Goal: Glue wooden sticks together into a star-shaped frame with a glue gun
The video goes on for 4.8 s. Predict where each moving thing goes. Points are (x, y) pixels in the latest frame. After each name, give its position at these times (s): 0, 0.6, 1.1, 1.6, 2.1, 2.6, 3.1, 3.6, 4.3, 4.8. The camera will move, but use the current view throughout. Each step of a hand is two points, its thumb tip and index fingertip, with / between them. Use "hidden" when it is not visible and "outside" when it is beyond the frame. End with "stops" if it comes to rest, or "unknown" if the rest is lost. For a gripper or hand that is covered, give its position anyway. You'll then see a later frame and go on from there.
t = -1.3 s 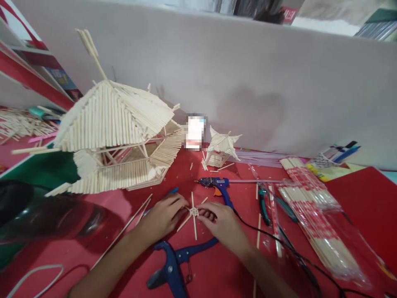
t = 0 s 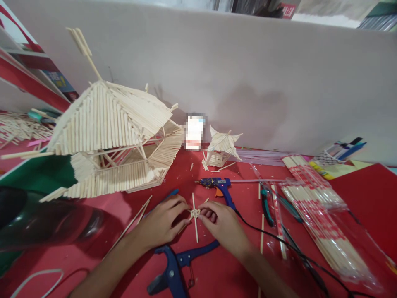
right hand: (201, 214)/(197, 213) (205, 211)/(202, 215) (205, 212)/(206, 217) (205, 211)/(205, 216) (203, 214)/(203, 219) (203, 213)/(201, 217) (206, 213)/(204, 216) (204, 214)/(203, 219) stops

